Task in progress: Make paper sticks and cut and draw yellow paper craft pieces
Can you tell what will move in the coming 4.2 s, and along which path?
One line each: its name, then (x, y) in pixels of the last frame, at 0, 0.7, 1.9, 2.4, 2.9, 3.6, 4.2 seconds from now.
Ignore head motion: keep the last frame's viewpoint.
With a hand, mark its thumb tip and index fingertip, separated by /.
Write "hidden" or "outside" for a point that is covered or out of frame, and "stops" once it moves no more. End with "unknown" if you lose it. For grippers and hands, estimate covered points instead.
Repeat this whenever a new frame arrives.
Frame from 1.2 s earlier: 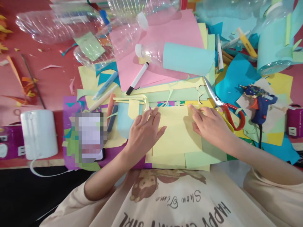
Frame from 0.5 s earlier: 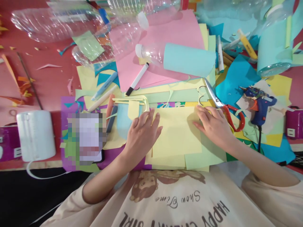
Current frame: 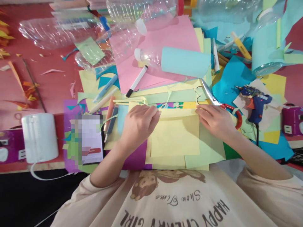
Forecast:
pale yellow paper sheet: (175, 131) (180, 126) (163, 57) (156, 57) (164, 61) (173, 66) (175, 66)
scissors with red and yellow handles: (218, 105) (218, 105) (224, 111) (218, 121) (210, 134) (204, 133) (203, 134)
left hand: (157, 111)/(155, 120) (164, 107)/(161, 113) (150, 103)/(147, 102) (149, 103)/(147, 97) (154, 106)/(153, 100) (157, 106)/(158, 100) (158, 106)/(158, 100)
right hand: (202, 113)/(196, 112) (201, 109)/(198, 100) (226, 121)/(225, 108) unknown

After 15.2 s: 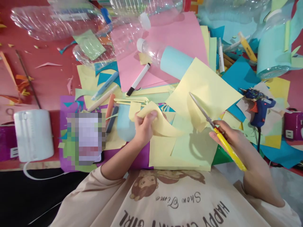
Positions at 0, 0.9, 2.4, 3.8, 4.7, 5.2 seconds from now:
wide pale yellow paper strip: (161, 122) (178, 133) (187, 110) (185, 105) (184, 107) (174, 100)
scissors with red and yellow handles: (213, 126) (211, 116) (211, 101) stops
left hand: (155, 109)/(157, 122) (174, 119)/(180, 112) (164, 93)/(163, 98) (160, 96)/(159, 106) (161, 97)/(161, 114) (171, 109)/(177, 96)
right hand: (209, 134)/(211, 131) (208, 125)/(213, 120) (185, 106)/(189, 109) (188, 103)/(192, 101) (186, 104)/(191, 102) (182, 84)/(182, 86)

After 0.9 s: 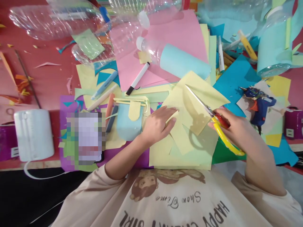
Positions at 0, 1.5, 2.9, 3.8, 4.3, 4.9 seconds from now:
wide pale yellow paper strip: (178, 132) (187, 109) (185, 104) (184, 106) (174, 99) (166, 98)
scissors with red and yellow handles: (212, 115) (211, 99) stops
small plastic bottle wrapped in light blue paper: (172, 59) (172, 59) (172, 59) (172, 59) (172, 59) (204, 68)
left hand: (174, 119)/(180, 112) (163, 92)/(163, 97) (160, 95)/(159, 105) (160, 96)/(161, 113) (171, 109)/(177, 96) (162, 103)/(165, 87)
right hand: (208, 124)/(213, 119) (185, 105)/(189, 108) (188, 102)/(192, 100) (186, 103)/(191, 101) (182, 83)/(182, 85) (214, 88)/(220, 56)

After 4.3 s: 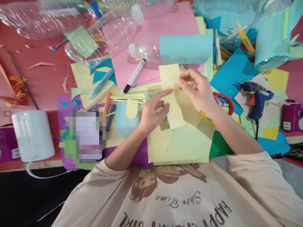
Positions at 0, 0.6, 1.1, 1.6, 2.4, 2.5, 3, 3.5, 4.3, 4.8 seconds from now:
wide pale yellow paper strip: (171, 96) (163, 95) (167, 113) (160, 115) (163, 114) (162, 114) (161, 114) (161, 118) stops
small plastic bottle wrapped in light blue paper: (172, 50) (200, 62) (207, 114) (204, 116) (204, 118) (204, 117) stops
left hand: (168, 105)/(174, 92) (159, 100)/(162, 83) (168, 109)/(173, 94) (163, 106)/(163, 102) (166, 119)/(169, 106) (166, 120)/(169, 106) (169, 121)/(167, 108) (174, 124)/(171, 108) (181, 126)/(176, 108) (181, 126)/(176, 108)
right hand: (178, 79)/(179, 82) (211, 83)/(216, 50) (221, 123)/(217, 104) (214, 126)/(215, 106) (216, 125)/(214, 108) (216, 124)/(213, 107) (190, 126)/(190, 98) (184, 125)/(186, 98) (182, 127)/(186, 99) (183, 124)/(185, 98)

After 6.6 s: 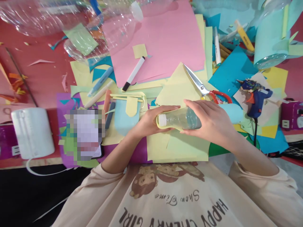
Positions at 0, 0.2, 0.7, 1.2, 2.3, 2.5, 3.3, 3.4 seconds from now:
wide pale yellow paper strip: (158, 121) (158, 121) (157, 120) (158, 121) (158, 121) (159, 118) (164, 109) (164, 109)
left hand: (174, 129)/(179, 109) (173, 129)/(178, 109) (174, 128)/(177, 108) (177, 130)/(178, 109) (179, 132)/(176, 106) (172, 130)/(165, 97) (166, 112)/(164, 111) (165, 111)/(164, 112)
right hand: (181, 127)/(184, 103) (181, 125)/(183, 103) (181, 124)/(182, 101) (182, 123)/(182, 102) (181, 124)/(181, 108) (182, 121)/(184, 105) (184, 117)/(189, 102) (184, 117)/(189, 102)

